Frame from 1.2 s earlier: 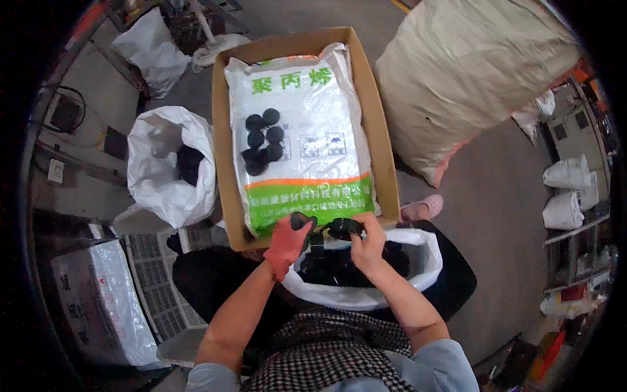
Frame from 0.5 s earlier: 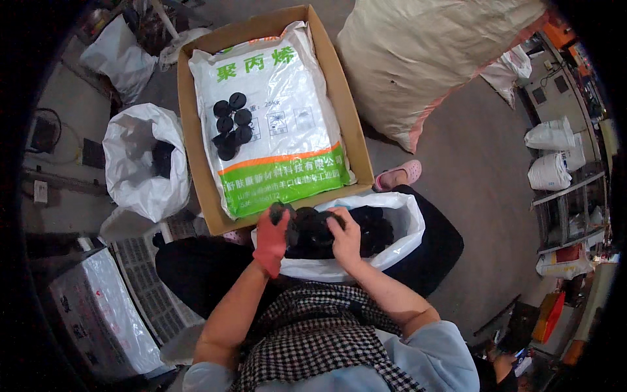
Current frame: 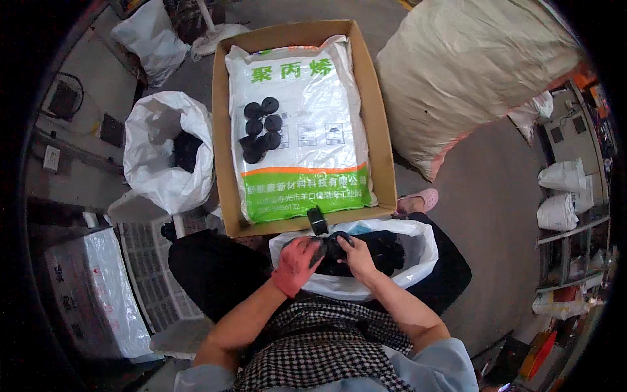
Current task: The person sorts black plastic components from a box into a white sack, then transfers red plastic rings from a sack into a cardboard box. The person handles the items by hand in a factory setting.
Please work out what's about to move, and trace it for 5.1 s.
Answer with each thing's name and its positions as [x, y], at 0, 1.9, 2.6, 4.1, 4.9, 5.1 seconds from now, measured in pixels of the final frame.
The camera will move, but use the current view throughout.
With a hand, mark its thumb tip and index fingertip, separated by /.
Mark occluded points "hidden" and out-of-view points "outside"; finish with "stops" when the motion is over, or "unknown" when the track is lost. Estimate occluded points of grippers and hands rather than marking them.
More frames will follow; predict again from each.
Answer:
cluster of black plastic caps: [259, 147] [259, 147] [264, 194] [327, 264] hidden hidden
left hand: [321, 253]/[318, 241] [303, 241]/[301, 237] [247, 219]/[242, 210] [309, 257]/[315, 254] [184, 151]/[173, 144] [190, 166]/[184, 150]
right hand: [340, 237]/[334, 241] [329, 260]/[327, 245] [280, 198]/[278, 182] [340, 262]/[346, 240] [274, 144]/[282, 120] [270, 147]/[272, 125]

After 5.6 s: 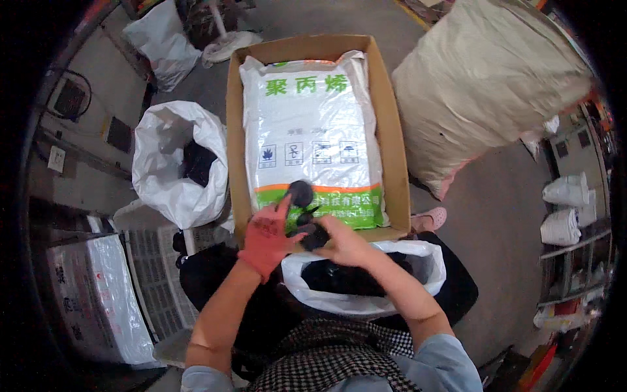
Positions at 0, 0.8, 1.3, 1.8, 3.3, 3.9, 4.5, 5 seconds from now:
white woven sack with blue mark: [362, 278] [362, 278] [362, 278] [362, 278] [362, 278] [363, 270] [460, 240] [465, 225]
left hand: [302, 232]/[290, 203] [324, 267]/[316, 254] [333, 253]/[334, 239] [297, 217]/[294, 207] [187, 154]/[177, 138] [309, 285]/[300, 272] [421, 279]/[423, 265] [382, 298]/[388, 274]
right hand: [318, 252]/[318, 222] [340, 301]/[342, 287] [341, 287]/[349, 272] [349, 283]/[354, 270] [379, 291]/[386, 275] [426, 270]/[419, 258] [516, 220]/[516, 208] [442, 220]/[442, 208]

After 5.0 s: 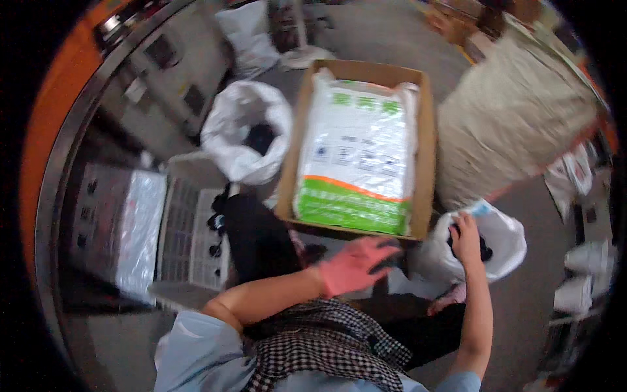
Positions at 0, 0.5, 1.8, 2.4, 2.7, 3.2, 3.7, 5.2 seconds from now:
large bunch of black plastic caps: hidden [223, 218] [240, 228] [202, 226] [225, 165] [363, 204] stops
bunch of black plastic caps: hidden hidden hidden hidden hidden [192, 207] [218, 226] [184, 188]
left hand: [386, 271]/[395, 250] [205, 285]/[200, 284] [228, 237]/[229, 239] [188, 240]/[192, 231] [190, 199]/[204, 182] [307, 181]/[305, 173] [200, 241]/[189, 242] [182, 205]/[186, 198]
right hand: [454, 229]/[456, 218] [358, 236]/[355, 228] [221, 211]/[231, 210] [185, 221]/[185, 204] [201, 168]/[199, 134] [366, 183]/[382, 178] [230, 198]/[230, 191] [178, 198]/[179, 183]

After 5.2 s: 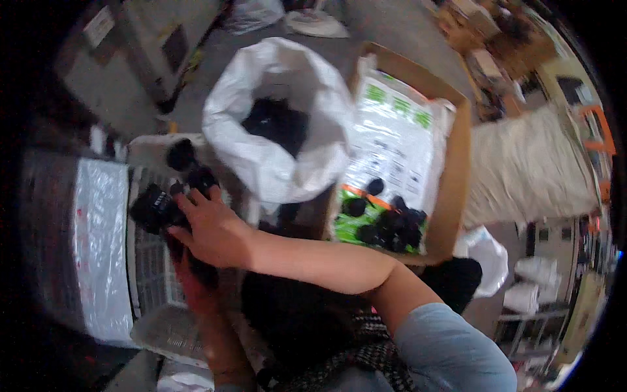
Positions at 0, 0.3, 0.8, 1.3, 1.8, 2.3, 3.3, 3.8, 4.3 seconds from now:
bunch of black plastic caps: [176, 201] [363, 161] [366, 179] stops
small bunch of black plastic caps: hidden [182, 206] [182, 206] [182, 206] [184, 202] [179, 218] [360, 213] [351, 219] [351, 219]
left hand: [188, 243]/[185, 222] [389, 208]/[380, 171] [295, 164]/[308, 155] [230, 258]/[210, 248] [187, 203]/[178, 200] [164, 220]/[161, 216] [384, 247]/[377, 225] [254, 310]/[240, 296] [218, 284]/[201, 280]
right hand: [180, 233]/[177, 202] [386, 192]/[392, 169] [388, 236]/[400, 212] [367, 232]/[372, 201] [372, 216]/[371, 194] [361, 243]/[359, 218] [355, 233]/[349, 212] [378, 215]/[387, 201] [378, 245]/[376, 239]

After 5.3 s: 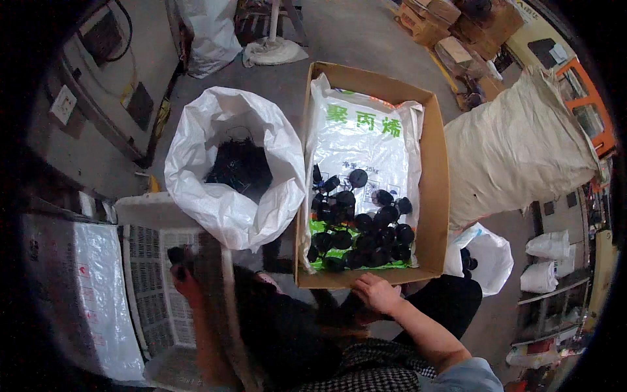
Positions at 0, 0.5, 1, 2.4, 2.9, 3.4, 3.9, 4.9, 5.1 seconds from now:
white woven sack with blue mark: [480, 259] [480, 259] [480, 259] [471, 272] [463, 271] [472, 274] [479, 272] stops
cluster of black plastic caps: [179, 263] [349, 170] [358, 180] [358, 180] [358, 180] [358, 180] [358, 180] hidden hidden
left hand: [191, 267]/[184, 262] [356, 189]/[351, 167] [240, 167]/[233, 168] [411, 220]/[416, 208] [441, 267]/[444, 254] [462, 259]/[463, 242] [369, 291]/[368, 275] [479, 225]/[470, 206] [546, 119]/[531, 99]
right hand: [357, 292]/[358, 285] [384, 284]/[381, 273] [391, 286]/[387, 272] [445, 298]/[448, 294] [493, 273]/[494, 271] [505, 255]/[512, 247] [414, 269]/[416, 259] [422, 335]/[420, 329] [476, 336]/[473, 334]

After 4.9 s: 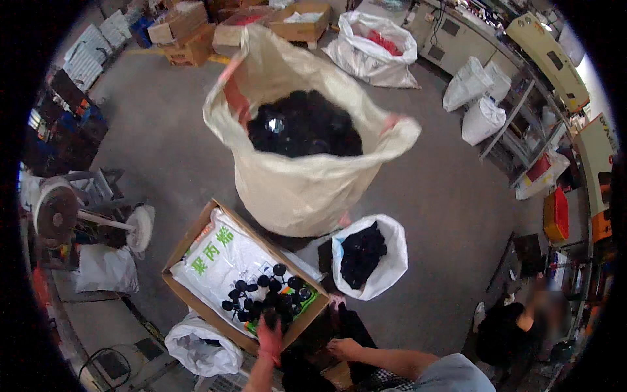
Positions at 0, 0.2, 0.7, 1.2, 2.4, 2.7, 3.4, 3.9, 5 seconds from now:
white woven sack with blue mark: [368, 257] [368, 257] [368, 257] [368, 257] [368, 257] [360, 258] [484, 234] [606, 204] outside
left hand: [280, 320]/[269, 311] [242, 209]/[221, 196] [204, 173]/[187, 163] [280, 346]/[267, 334] [349, 319]/[337, 321] [345, 306]/[338, 308] [447, 288]/[428, 284] outside/[289, 384] unknown
right hand: [331, 352]/[329, 348] [371, 333]/[370, 330] [393, 328]/[393, 328] [399, 359]/[400, 360] [475, 310]/[473, 312] [448, 323]/[447, 323] [452, 297]/[438, 268] unknown

